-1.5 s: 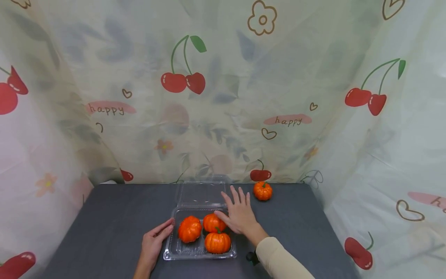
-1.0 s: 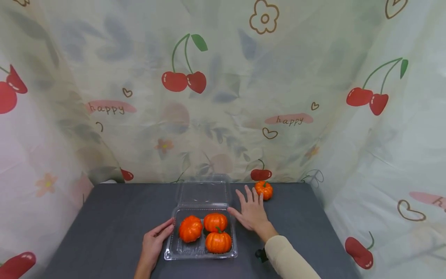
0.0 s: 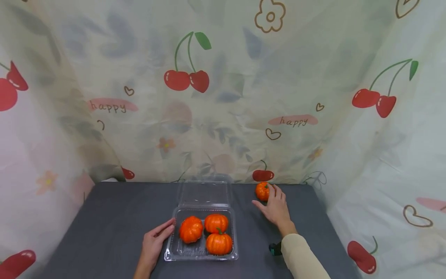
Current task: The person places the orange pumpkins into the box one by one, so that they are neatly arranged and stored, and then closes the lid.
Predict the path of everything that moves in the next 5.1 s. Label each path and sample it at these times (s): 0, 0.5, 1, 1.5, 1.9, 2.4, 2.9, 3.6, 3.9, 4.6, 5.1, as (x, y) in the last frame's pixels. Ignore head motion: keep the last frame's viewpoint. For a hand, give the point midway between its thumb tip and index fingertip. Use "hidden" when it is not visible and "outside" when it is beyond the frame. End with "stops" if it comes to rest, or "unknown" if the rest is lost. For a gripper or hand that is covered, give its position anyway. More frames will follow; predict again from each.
small orange pumpkin: (263, 191) (265, 192) (265, 190) (264, 191) (264, 192) (264, 193) (262, 196) (257, 193) (254, 190) (245, 193) (237, 199)
right hand: (260, 191) (264, 188) (265, 186) (263, 188) (263, 190) (264, 190) (260, 192) (256, 188) (252, 187) (242, 187) (235, 192)

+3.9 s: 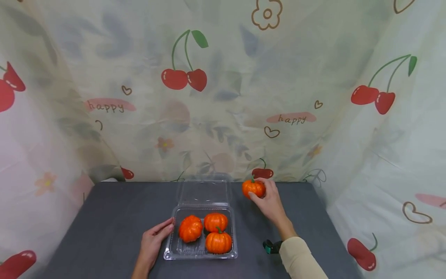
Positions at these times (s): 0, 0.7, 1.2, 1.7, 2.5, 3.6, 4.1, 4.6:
small orange pumpkin: (254, 188) (244, 191) (236, 197) (226, 206) (207, 226) (193, 239) (194, 244) (193, 245)
right hand: (251, 185) (242, 186) (234, 191) (223, 199) (205, 218) (192, 231) (191, 236) (192, 242)

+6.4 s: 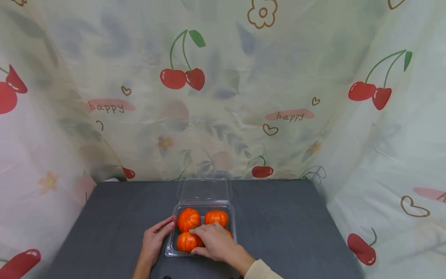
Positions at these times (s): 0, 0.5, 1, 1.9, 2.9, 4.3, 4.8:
right hand: (192, 238) (200, 224) (222, 206) (232, 200) stops

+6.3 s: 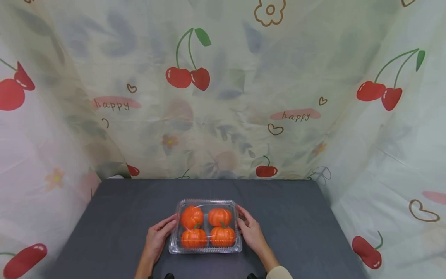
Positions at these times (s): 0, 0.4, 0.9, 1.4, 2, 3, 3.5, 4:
clear plastic clamshell box: (206, 227) (207, 228) (207, 228) (208, 220) (210, 203) (211, 200) stops
right hand: (237, 209) (238, 221) (237, 251) (236, 242) (234, 221) (236, 217) stops

